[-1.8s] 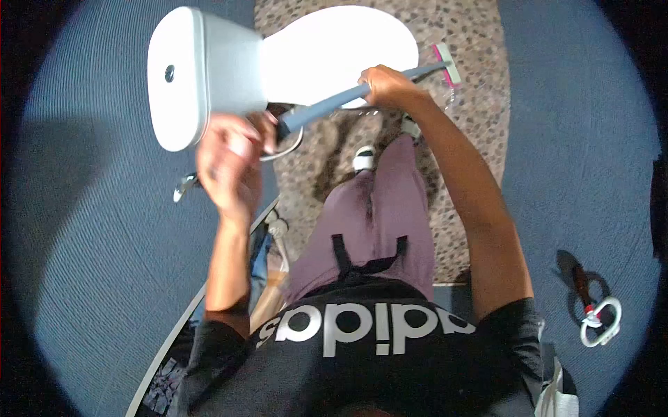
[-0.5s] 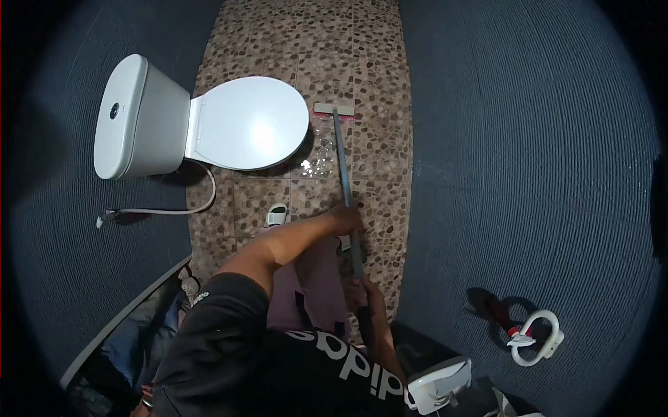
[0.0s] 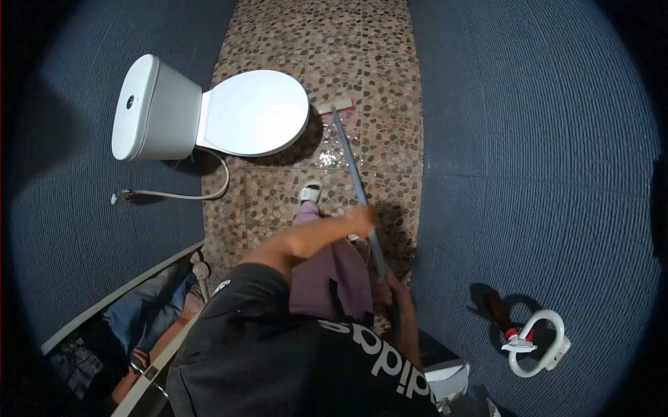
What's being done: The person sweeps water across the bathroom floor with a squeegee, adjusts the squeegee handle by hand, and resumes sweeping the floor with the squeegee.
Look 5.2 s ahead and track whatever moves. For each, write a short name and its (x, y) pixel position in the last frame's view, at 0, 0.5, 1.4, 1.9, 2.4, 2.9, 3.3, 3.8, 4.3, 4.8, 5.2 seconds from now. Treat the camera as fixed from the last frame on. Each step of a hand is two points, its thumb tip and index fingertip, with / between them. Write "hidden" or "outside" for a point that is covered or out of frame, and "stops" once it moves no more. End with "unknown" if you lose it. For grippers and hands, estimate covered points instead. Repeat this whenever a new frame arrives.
long-handled floor squeegee: (358, 188) (364, 186) (371, 159) (386, 173) (415, 139) (402, 129) (404, 113) (393, 146) (373, 155) (361, 128) (340, 95)
left hand: (371, 239)/(370, 236) (378, 259)/(378, 254) (380, 244)/(380, 241) (378, 244)/(374, 244) (408, 193)/(412, 191) (395, 201)/(393, 202) (399, 172)/(399, 168) (394, 217)/(396, 212) (386, 224)/(386, 221) (376, 188)/(375, 185) (362, 166)/(364, 163)
right hand: (395, 276)/(379, 266) (412, 293)/(400, 284) (409, 261)/(396, 258) (405, 285)/(393, 281) (425, 225)/(417, 222) (422, 223)/(413, 223) (419, 202)/(411, 200) (412, 252)/(401, 247) (403, 258)/(397, 250) (399, 219)/(393, 213) (383, 177)/(383, 176)

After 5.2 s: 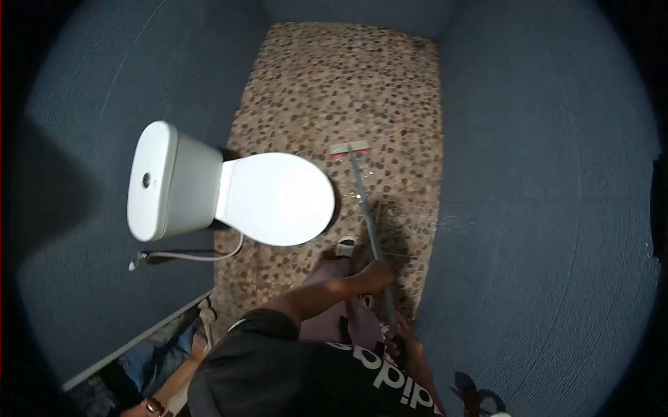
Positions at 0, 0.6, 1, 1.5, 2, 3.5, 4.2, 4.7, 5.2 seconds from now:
long-handled floor squeegee: (371, 224) (378, 217) (394, 192) (385, 165) (349, 142) (351, 143) (402, 223) (406, 252) (413, 256)
left hand: (381, 292)/(383, 288) (404, 278)/(406, 272) (422, 254)/(421, 249) (420, 224)/(420, 223) (376, 196)/(376, 194) (400, 196)/(400, 195) (418, 281)/(419, 279) (415, 313)/(416, 311) (413, 324)/(414, 320)
right hand: (400, 333)/(399, 320) (431, 318)/(426, 307) (462, 283)/(451, 273) (458, 244)/(449, 238) (423, 190)/(417, 190) (451, 200)/(436, 206) (450, 322)/(440, 314) (434, 359)/(426, 347) (437, 366)/(426, 354)

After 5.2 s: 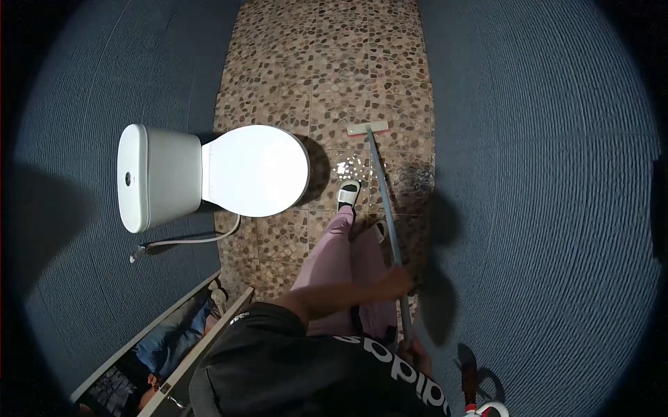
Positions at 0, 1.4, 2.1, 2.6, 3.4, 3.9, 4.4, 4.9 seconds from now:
long-handled floor squeegee: (388, 214) (408, 200) (419, 220) (431, 171) (400, 196) (386, 72) (379, 50) (393, 57)
left hand: (398, 291)/(399, 286) (407, 263)/(405, 262) (411, 287)/(409, 289) (416, 213)/(414, 212) (405, 274)/(414, 264) (405, 134)/(406, 130) (392, 104)/(390, 102) (404, 117)/(402, 115)
right hand: (416, 343)/(407, 327) (424, 314)/(415, 304) (435, 333)/(423, 326) (438, 274)/(432, 264) (430, 310)/(427, 294) (421, 144)/(415, 144) (415, 103)/(411, 114) (429, 95)/(422, 108)

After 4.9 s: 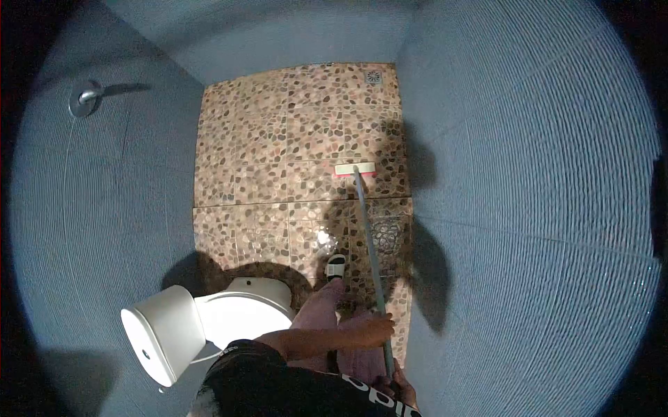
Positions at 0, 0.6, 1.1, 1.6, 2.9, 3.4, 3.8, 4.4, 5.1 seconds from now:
long-handled floor squeegee: (373, 255) (419, 277) (410, 146) (404, 165) (247, 190) (246, 179) (268, 184) (218, 182) (161, 216)
left hand: (380, 318)/(379, 317) (427, 353)/(431, 347) (411, 225)/(410, 223) (407, 237)/(409, 232) (316, 209)/(311, 207) (310, 199)/(306, 193) (326, 207)/(326, 203) (261, 216)/(253, 208) (145, 309)/(156, 309)
right hand: (398, 361)/(393, 351) (449, 373)/(442, 365) (439, 237)/(432, 231) (445, 257)/(436, 254) (333, 213)/(326, 199) (320, 194)/(321, 187) (354, 209)/(353, 203) (250, 211)/(239, 206) (192, 256)/(190, 259)

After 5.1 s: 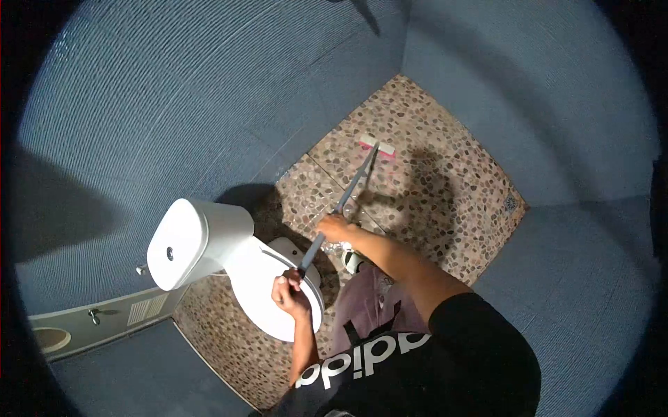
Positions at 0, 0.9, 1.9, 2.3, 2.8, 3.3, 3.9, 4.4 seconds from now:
long-handled floor squeegee: (344, 198) (331, 154) (360, 130) (393, 123) (400, 155) (370, 190) (416, 242) (483, 290)
left hand: (275, 282)/(288, 291) (230, 231)/(240, 232) (261, 172)/(269, 172) (322, 154)/(330, 155) (326, 197)/(333, 200) (272, 259)/(281, 262) (329, 318)/(341, 318) (462, 345)/(479, 340)
right hand: (323, 239)/(317, 239) (304, 211)/(298, 212) (327, 172)/(324, 173) (370, 164)/(365, 163) (372, 193)/(369, 192) (338, 237)/(328, 234) (370, 268)/(365, 264) (457, 354)/(458, 344)

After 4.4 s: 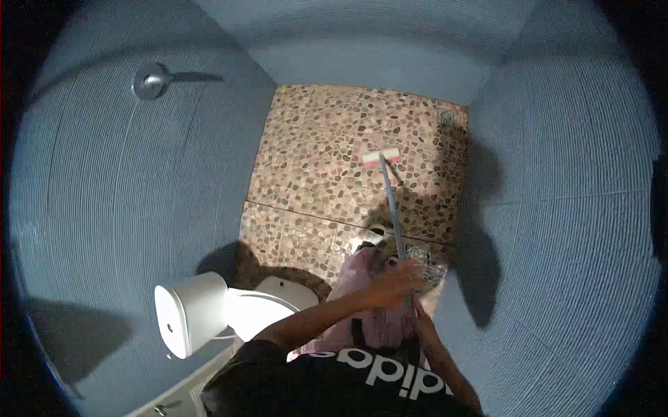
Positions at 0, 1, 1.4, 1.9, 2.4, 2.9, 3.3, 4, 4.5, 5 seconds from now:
long-handled floor squeegee: (397, 227) (383, 155) (398, 190) (406, 196) (420, 225) (417, 223) (437, 202) (446, 274) (426, 299) (377, 284)
left hand: (406, 299)/(422, 285) (374, 210)/(376, 208) (386, 250)/(394, 244) (388, 257)/(401, 251) (415, 270)/(416, 270) (394, 270)/(394, 268) (415, 246)/(417, 243) (428, 323)/(426, 320) (411, 344)/(410, 342) (382, 332)/(384, 329)
right hand: (409, 311)/(413, 297) (384, 235)/(376, 239) (393, 273)/(387, 270) (396, 281)/(391, 277) (397, 314)/(394, 307) (402, 310)/(398, 304) (426, 275)/(423, 266) (434, 358)/(429, 348) (410, 378)/(406, 369) (393, 365)/(390, 358)

